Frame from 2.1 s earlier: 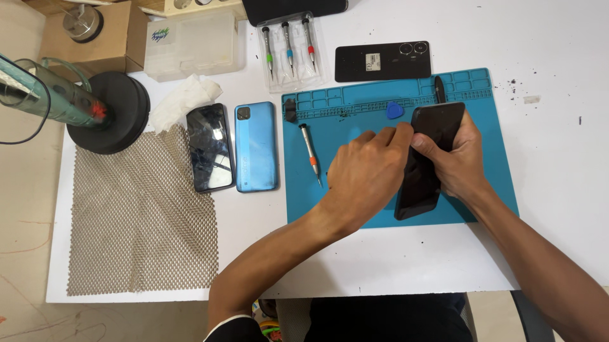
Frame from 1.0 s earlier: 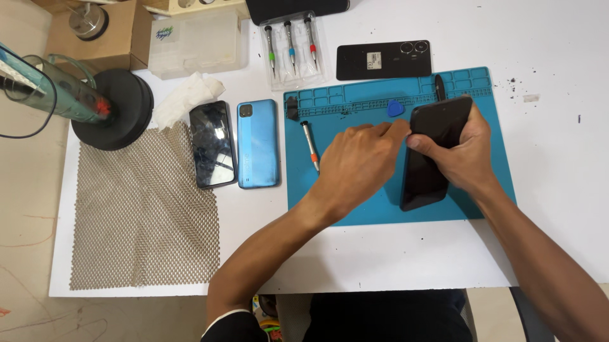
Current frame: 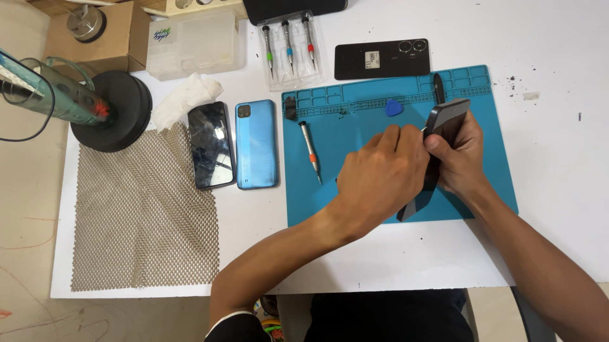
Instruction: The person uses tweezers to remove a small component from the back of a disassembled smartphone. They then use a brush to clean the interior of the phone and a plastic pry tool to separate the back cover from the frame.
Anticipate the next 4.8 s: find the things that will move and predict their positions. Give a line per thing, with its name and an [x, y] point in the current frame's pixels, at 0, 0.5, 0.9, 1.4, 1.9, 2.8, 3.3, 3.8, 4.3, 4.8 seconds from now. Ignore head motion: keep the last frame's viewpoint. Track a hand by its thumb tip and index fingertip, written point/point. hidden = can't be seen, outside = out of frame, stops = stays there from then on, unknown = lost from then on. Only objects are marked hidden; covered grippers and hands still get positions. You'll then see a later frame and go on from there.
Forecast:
black smartphone: [434, 158] [432, 160] [435, 165] [433, 162] [428, 156] [435, 171] stops
left hand: [418, 142]/[404, 155] [403, 147]/[394, 154] [425, 145]/[415, 143] [408, 151]/[396, 161] [389, 149]/[379, 155] [428, 147]/[416, 156] [424, 148]/[412, 155] [423, 146]/[411, 154] [408, 148]/[392, 162] [412, 148]/[394, 153]
right hand: [432, 137]/[439, 121] [420, 146]/[436, 123] [443, 139]/[440, 127] [425, 146]/[436, 125] [404, 145]/[427, 122] [439, 142]/[438, 138] [441, 145]/[440, 132] [439, 143]/[435, 131] [422, 147]/[433, 128] [424, 149]/[432, 130]

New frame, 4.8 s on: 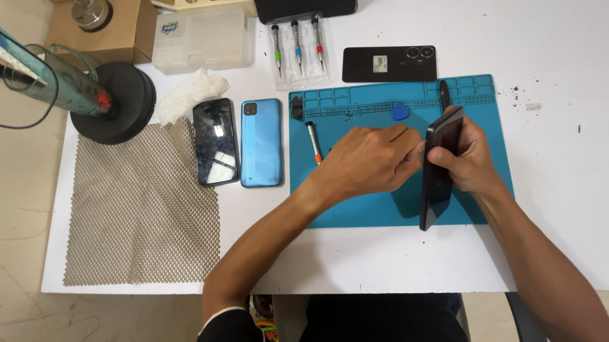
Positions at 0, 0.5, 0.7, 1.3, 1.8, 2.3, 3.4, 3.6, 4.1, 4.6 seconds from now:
black smartphone: [439, 169] [438, 169] [440, 176] [456, 156] [459, 141] [440, 150] [433, 151] [455, 140] [450, 138] [455, 136]
small black SIM tray: hidden hidden hidden hidden hidden hidden [402, 122] [386, 113] [351, 95] [349, 95]
left hand: [421, 148]/[403, 152] [417, 151]/[399, 154] [431, 157]/[419, 164] [407, 119]/[421, 133] [418, 123]/[412, 109] [410, 110]/[411, 115] [396, 110]/[399, 110] [370, 97]/[371, 94] [345, 90]/[343, 88] [395, 114]/[394, 100]
right hand: [430, 151]/[438, 134] [428, 152]/[437, 136] [443, 156]/[445, 147] [455, 119]/[457, 116] [460, 102]/[460, 94] [431, 116]/[442, 105] [426, 117]/[440, 110] [459, 104]/[472, 100] [456, 104]/[465, 97] [471, 98]/[465, 88]

